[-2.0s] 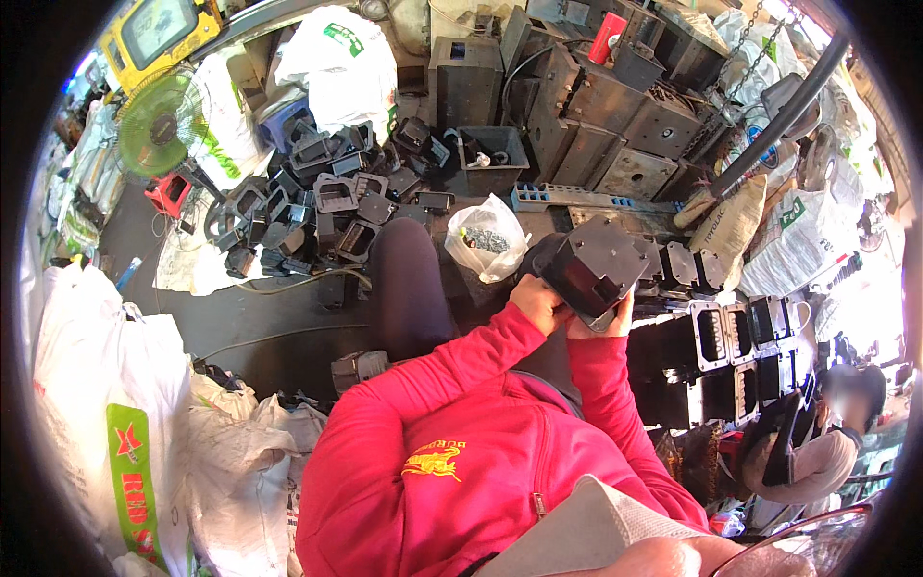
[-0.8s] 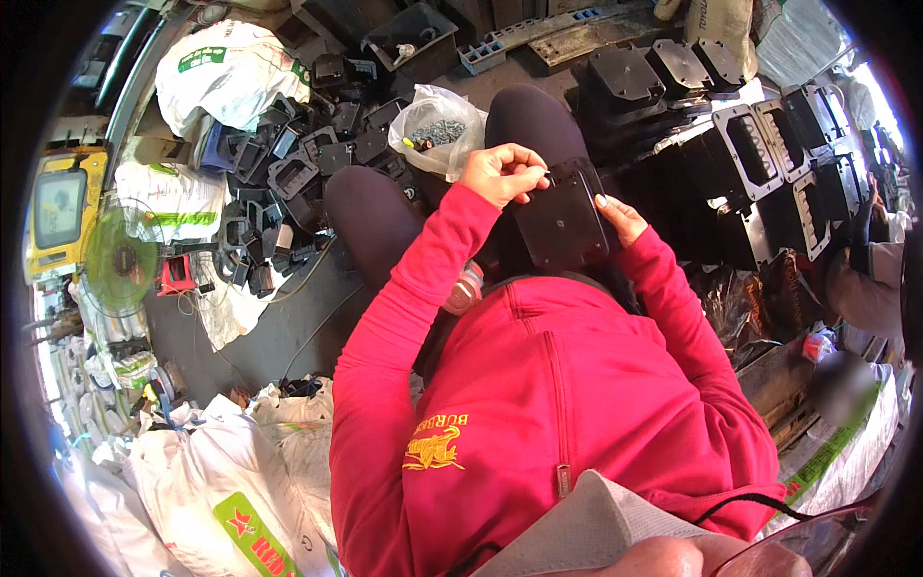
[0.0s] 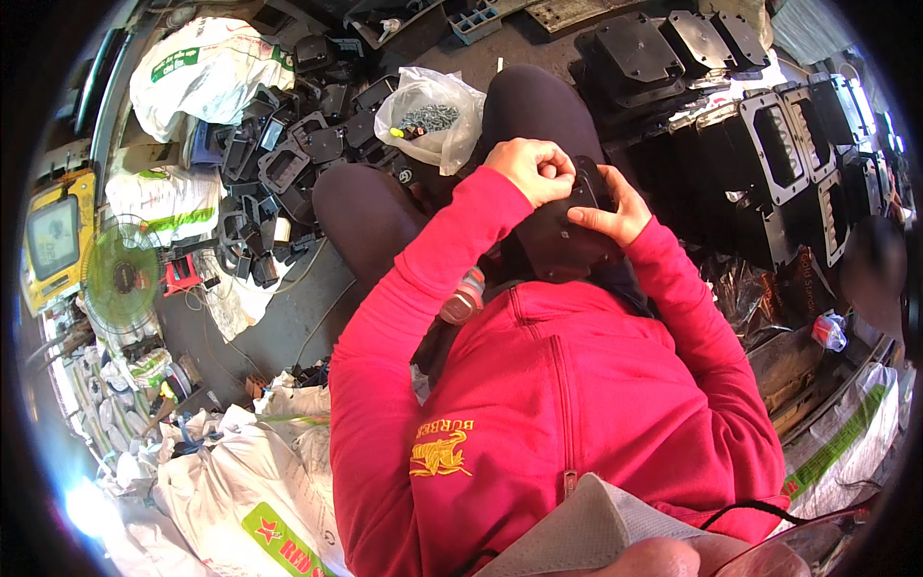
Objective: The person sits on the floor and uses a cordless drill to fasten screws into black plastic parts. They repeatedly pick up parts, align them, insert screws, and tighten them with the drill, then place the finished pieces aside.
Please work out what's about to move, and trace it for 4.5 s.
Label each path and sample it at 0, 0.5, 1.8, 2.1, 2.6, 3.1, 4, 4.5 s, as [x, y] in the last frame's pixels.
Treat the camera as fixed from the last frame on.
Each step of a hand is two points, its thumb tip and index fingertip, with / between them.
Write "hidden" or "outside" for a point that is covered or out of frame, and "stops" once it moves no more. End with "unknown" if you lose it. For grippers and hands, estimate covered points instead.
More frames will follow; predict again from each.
black plastic recessed handle housing: [565, 224] [556, 226] [557, 209] [553, 207] [554, 204] [559, 210] [555, 204] [555, 202]
grey and red cordless drill: [461, 297] [461, 297] [501, 295] [506, 290] [516, 278] [501, 265] [485, 268] [484, 272]
left hand: [568, 183]/[564, 177] [562, 188]/[562, 178] [496, 326]/[492, 235] [499, 317]/[495, 229] [517, 332]/[508, 216] [490, 309]/[496, 210] [491, 315]/[485, 217] [484, 314]/[478, 221]
right hand: [572, 216]/[584, 172] [568, 223]/[589, 157] [572, 239]/[575, 199] stops

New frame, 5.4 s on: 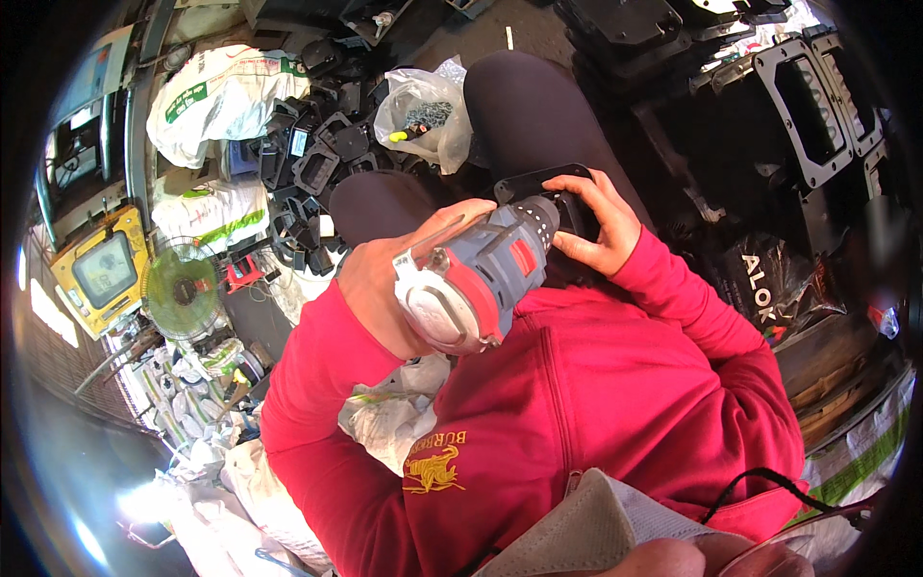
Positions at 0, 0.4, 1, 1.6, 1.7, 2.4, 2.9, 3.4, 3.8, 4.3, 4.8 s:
black plastic recessed handle housing: [554, 205] [556, 209] [565, 224] [547, 248] stops
grey and red cordless drill: [483, 274] [486, 278] [463, 255] [425, 156] [425, 156] [354, 294] [367, 322] [389, 318] [401, 311] [397, 320] [406, 338]
left hand: [473, 278]/[496, 218] [480, 307]/[496, 239] [481, 295]/[474, 235] [438, 128]/[434, 128] [435, 130]/[431, 130] [372, 331]/[374, 282] [398, 359]/[392, 321] [420, 360]/[414, 320] [431, 358]/[420, 316] [425, 365]/[414, 324] [439, 366]/[410, 305]
right hand: [561, 241]/[556, 185] [562, 247]/[556, 191] [577, 236]/[577, 183] [617, 186]/[627, 121] [622, 178]/[629, 115] [470, 170]/[436, 170] [506, 183]/[483, 171] [546, 163]/[481, 193] [544, 176]/[496, 198] [542, 216]/[521, 210] [581, 175]/[561, 181]

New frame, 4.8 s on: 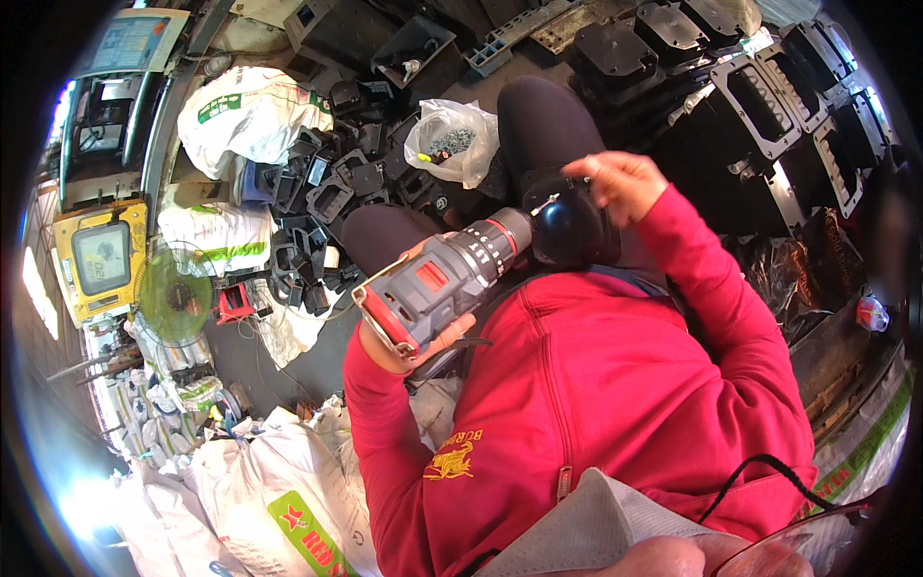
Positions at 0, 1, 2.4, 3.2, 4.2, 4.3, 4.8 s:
grey and red cordless drill: [440, 286] [496, 255] [498, 257] [488, 299] [474, 323] [482, 321] [503, 324]
left hand: [467, 321]/[450, 248] [495, 306]/[493, 240] [522, 302]/[509, 224] [499, 312]/[508, 252] [489, 351]/[472, 270] [491, 348]/[474, 267] [498, 323]/[487, 265]
right hand: [589, 163]/[572, 175] [567, 179]/[577, 190] [596, 153]/[604, 162] [605, 161]/[553, 168] [578, 200]/[567, 212] [579, 193]/[568, 205] [584, 181]/[574, 196]

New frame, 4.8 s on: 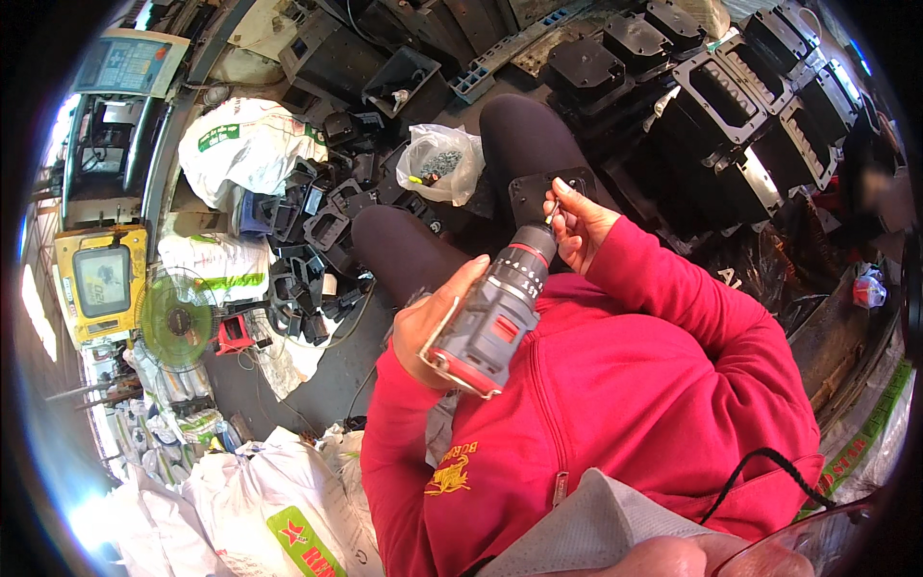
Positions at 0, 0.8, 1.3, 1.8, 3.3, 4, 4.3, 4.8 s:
black plastic recessed handle housing: [545, 206] [557, 223] [586, 230] [560, 231] [551, 231] [553, 201] stops
grey and red cordless drill: [493, 317] [459, 290] [447, 298] [492, 269] [491, 260] [490, 266] [502, 278] [482, 281]
left hand: [489, 318]/[475, 261] [486, 318]/[462, 253] [483, 331]/[456, 253] [498, 281]/[503, 226] [502, 267]/[507, 227] [512, 298]/[502, 218] [511, 294]/[506, 224] [502, 309]/[487, 233]
right hand: [562, 183]/[553, 197] [598, 238]/[598, 236] [607, 186]/[597, 182] [571, 180]/[568, 203] [553, 188]/[565, 219] [623, 135]/[599, 150] [628, 131]/[589, 140] [597, 151]/[560, 158]

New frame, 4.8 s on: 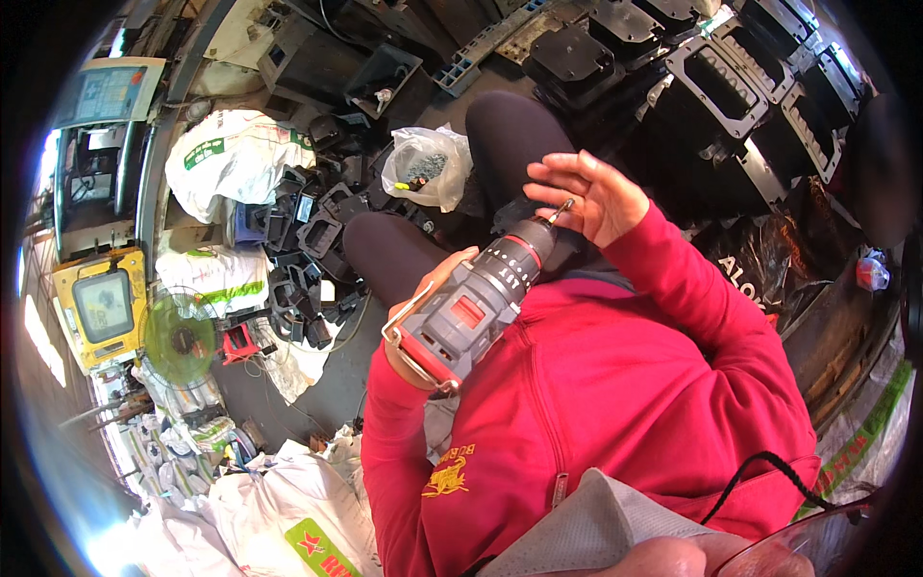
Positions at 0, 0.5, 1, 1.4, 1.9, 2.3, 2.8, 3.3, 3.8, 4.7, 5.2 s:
black plastic recessed handle housing: [525, 219] [525, 219] [525, 219] [525, 219] [525, 219] [551, 219] [544, 215] [542, 217] [539, 217] [467, 218] [421, 218]
grey and red cordless drill: [469, 306] [464, 309] [456, 305] [461, 309] [473, 323] [480, 299] [483, 272] [473, 264] [484, 276] [459, 345] [469, 324]
left hand: [492, 331]/[471, 257] [493, 329]/[475, 256] [500, 342]/[465, 257] [497, 343]/[473, 256] [483, 332]/[469, 268] [495, 337]/[487, 256] [489, 297]/[494, 236] [490, 298]/[483, 248] [496, 297]/[499, 249] [458, 349]/[431, 304] [472, 346]/[441, 301]
right hand: [586, 158]/[547, 165] [565, 210]/[544, 200] [592, 189]/[580, 185] [590, 193]/[578, 194] [579, 203]/[568, 210] [574, 233]/[591, 177] [548, 241]/[564, 202] [546, 247]/[565, 215] [544, 249]/[567, 220] [499, 251]/[503, 178] [512, 252]/[479, 237]

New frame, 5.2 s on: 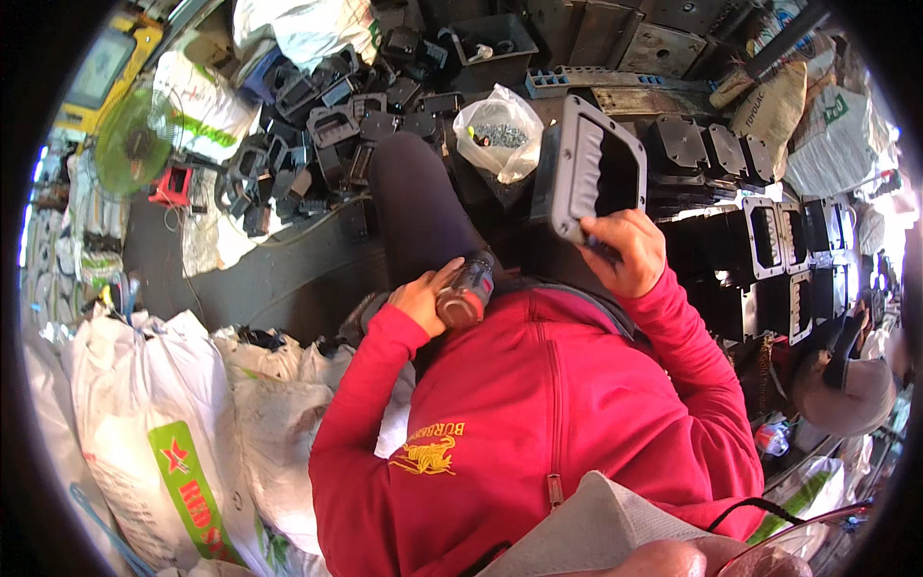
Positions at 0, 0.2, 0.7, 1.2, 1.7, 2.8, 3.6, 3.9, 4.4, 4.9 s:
black plastic recessed handle housing: [591, 173] [553, 195] [445, 226] [314, 194] [302, 194] [326, 156] [281, 160] [277, 182] hidden hidden
left hand: [457, 313]/[455, 255] [452, 315]/[457, 259] [396, 211]/[437, 195] [254, 245]/[269, 193] [238, 224]/[250, 180] [294, 169]/[315, 163] [276, 165]/[282, 171] [376, 193]/[375, 184] [424, 228]/[403, 183] [420, 225]/[399, 182]
right hand: [584, 251]/[589, 221] [561, 266]/[542, 252] [510, 310]/[480, 288] [580, 206]/[578, 187] [579, 207]/[575, 194] [580, 209]/[577, 199] [589, 208]/[585, 202] [580, 202]/[577, 196] [679, 221]/[689, 205] [819, 288]/[851, 290]

